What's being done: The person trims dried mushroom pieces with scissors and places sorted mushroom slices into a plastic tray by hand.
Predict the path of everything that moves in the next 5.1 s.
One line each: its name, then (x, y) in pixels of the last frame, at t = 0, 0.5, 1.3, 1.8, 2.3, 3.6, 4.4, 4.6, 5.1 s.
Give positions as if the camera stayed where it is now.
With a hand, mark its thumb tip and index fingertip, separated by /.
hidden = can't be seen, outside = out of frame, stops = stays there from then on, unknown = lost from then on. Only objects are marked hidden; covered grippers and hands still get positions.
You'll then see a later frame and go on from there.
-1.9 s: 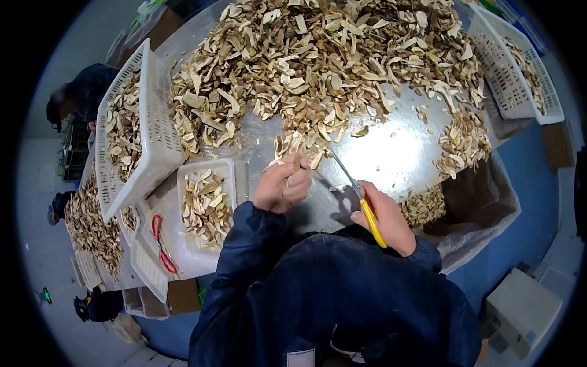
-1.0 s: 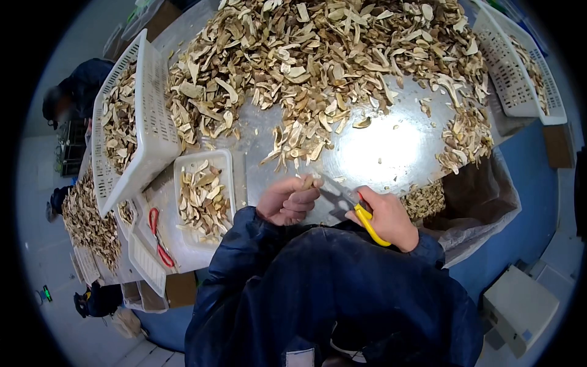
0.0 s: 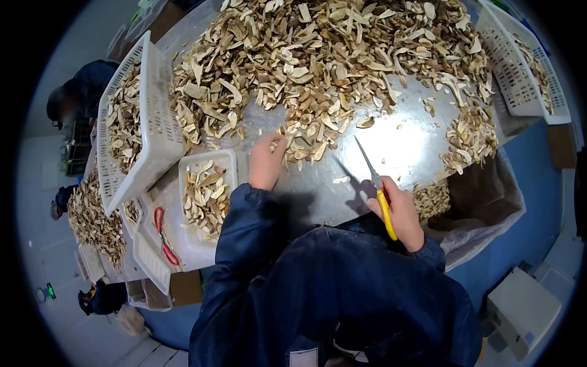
scissors with yellow and red handles: (379, 188) (379, 188) (372, 189) (367, 190) (360, 194) (376, 186) (375, 182) (378, 183) (401, 185)
handful of dried mushroom slices: (276, 144) (284, 140) (304, 142) (294, 157) (321, 163) (308, 133) (202, 197) hidden hidden
left hand: (287, 142)/(283, 139) (289, 139)/(290, 128) (306, 141)/(307, 135) (292, 138)/(300, 131) (319, 160)/(321, 150) (320, 135)/(316, 135) (213, 196)/(204, 186) (244, 175)/(240, 163) (338, 134)/(341, 128)
right hand: (364, 202)/(378, 187) (364, 203)/(378, 186) (359, 205)/(372, 186) (354, 205)/(367, 186) (349, 213)/(359, 179) (362, 201)/(376, 188) (361, 198)/(373, 180) (364, 198)/(376, 181) (386, 197)/(398, 183)

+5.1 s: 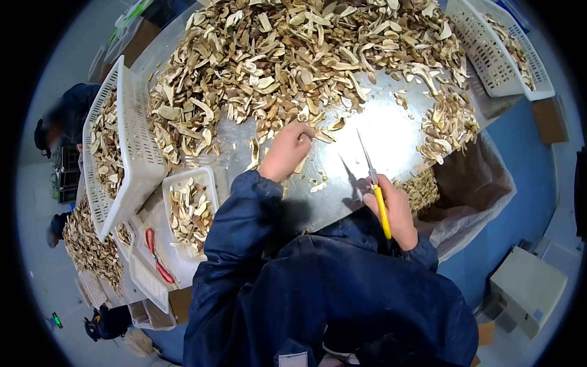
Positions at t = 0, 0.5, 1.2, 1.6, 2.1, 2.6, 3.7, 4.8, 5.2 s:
scissors with yellow and red handles: (375, 183) (367, 184) (333, 199) (328, 198) (339, 188) (360, 185) (327, 196) (318, 207) (321, 203)
small dried mushroom piece: hidden hidden (287, 152) (285, 167) hidden hidden hidden hidden hidden
handful of dried mushroom slices: hidden hidden hidden hidden hidden hidden (259, 184) (274, 183) (279, 187)
left hand: (307, 140)/(310, 133) (319, 146)/(315, 138) (273, 151)/(273, 151) (279, 168)/(282, 168) (253, 172)/(244, 158) (273, 131)/(261, 122) (250, 173)/(263, 168) (276, 183)/(272, 178) (280, 184)/(277, 177)
right hand: (360, 198)/(373, 182) (353, 199)/(364, 181) (322, 219)/(330, 189) (318, 215)/(323, 198) (328, 206)/(331, 192) (347, 201)/(347, 188) (317, 215)/(324, 196) (310, 233)/(313, 196) (314, 223)/(318, 207)

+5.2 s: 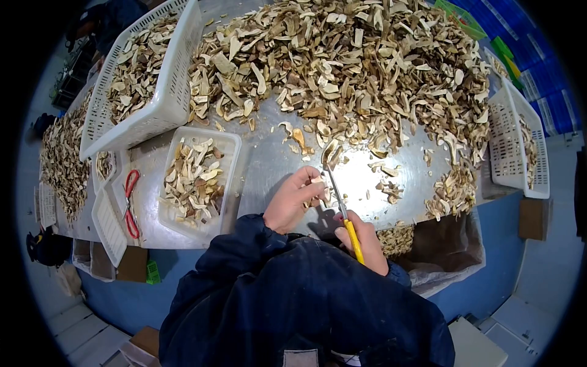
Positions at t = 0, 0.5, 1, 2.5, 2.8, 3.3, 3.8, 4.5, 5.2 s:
scissors with yellow and red handles: (346, 217) (371, 222) (373, 215) (358, 216) (355, 219) (363, 218) (369, 213) (373, 217) (370, 219)
handful of dried mushroom slices: (318, 188) (260, 163) (312, 150) (316, 171) (330, 190) (304, 185) hidden hidden hidden
left hand: (321, 186)/(320, 178) (263, 140)/(266, 130) (321, 157)/(327, 146) (310, 159)/(325, 174) (320, 176)/(334, 194) (292, 171)/(309, 186) (249, 161)/(251, 150) (317, 123)/(320, 110) (328, 126)/(319, 120)
right hand: (334, 233)/(340, 220) (379, 216)/(359, 228) (373, 215)/(354, 217) (344, 232)/(353, 207) (341, 235)/(351, 206) (347, 228)/(355, 211) (355, 223)/(364, 210) (360, 227)/(368, 215) (356, 228)/(366, 217)

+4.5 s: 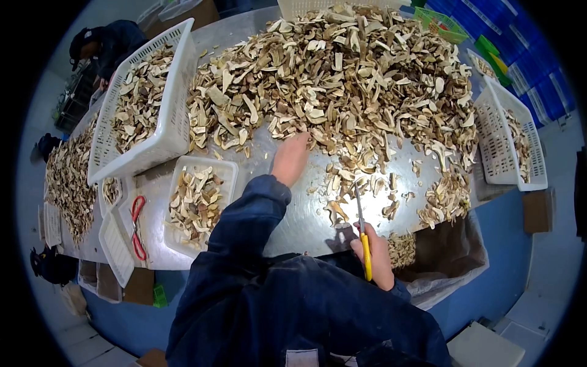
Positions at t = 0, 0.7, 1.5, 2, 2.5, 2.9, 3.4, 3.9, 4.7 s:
scissors with yellow and red handles: (362, 230) (360, 232) (362, 231) (357, 228) (357, 232) (360, 232) (359, 232) (358, 233) (344, 234)
handful of dried mushroom slices: hidden (307, 145) (289, 131) (287, 171) (258, 187) (287, 194) (279, 180) (288, 185) (323, 214)
left hand: (306, 147)/(308, 135) (316, 149)/(308, 144) (292, 132)/(294, 126) (291, 176)/(287, 169) (268, 172)/(271, 163) (295, 185)/(296, 182) (285, 183)/(282, 182) (285, 177)/(294, 172) (326, 197)/(328, 194)
right hand: (350, 240)/(358, 229) (346, 242)/(357, 230) (348, 241)/(358, 227) (345, 241)/(356, 226) (344, 242)/(355, 227) (347, 243)/(359, 226) (346, 243)/(357, 229) (345, 243)/(355, 229) (332, 247)/(347, 226)

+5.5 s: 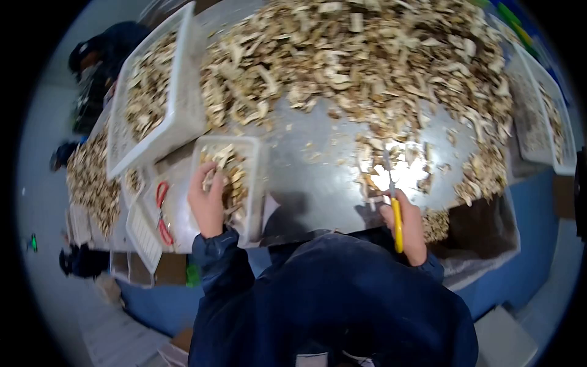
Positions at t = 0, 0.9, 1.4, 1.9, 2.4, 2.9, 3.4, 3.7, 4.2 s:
scissors with yellow and red handles: (393, 197) (407, 206) (412, 207) (396, 213) (377, 227) (424, 218) (391, 216) (384, 213) (429, 201)
handful of dried mushroom slices: hidden (361, 140) (373, 150) (381, 168) (325, 148) (336, 141) (342, 148) (320, 149) (350, 109)
left hand: (222, 173)/(219, 163) (366, 133)/(371, 137) (374, 152)/(370, 145) (385, 169)/(384, 167) (323, 140)/(334, 137) (347, 144)/(348, 137) (348, 149)/(345, 144) (330, 128)/(331, 128) (351, 115)/(349, 107)
right hand: (380, 208)/(388, 199) (394, 217)/(406, 205) (397, 217)/(410, 206) (385, 226)/(398, 205) (370, 234)/(376, 244) (428, 217)/(408, 228) (389, 218)/(380, 231) (385, 210)/(375, 227) (441, 195)/(414, 194)

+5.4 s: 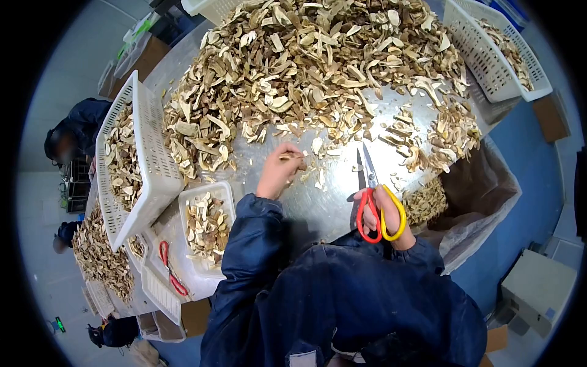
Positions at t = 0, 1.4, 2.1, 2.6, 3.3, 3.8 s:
scissors with yellow and red handles: (375, 190) (355, 208) (346, 197) (379, 198) (373, 197) (373, 196)
handful of dried mushroom slices: (290, 158) (300, 174) (203, 220) hidden hidden hidden
small pale mushroom pieces: (317, 145) (317, 145) (317, 145) (314, 143) (260, 159) hidden
left hand: (300, 162)/(300, 156) (317, 171)/(314, 167) (216, 224)/(199, 210) (316, 149)/(310, 136) (261, 153)/(266, 146) (277, 150)/(281, 144)
right hand: (381, 185)/(356, 199) (345, 227)/(352, 200) (339, 213)/(342, 199) (367, 212)/(373, 200) (360, 211)/(370, 199) (359, 211)/(369, 200)

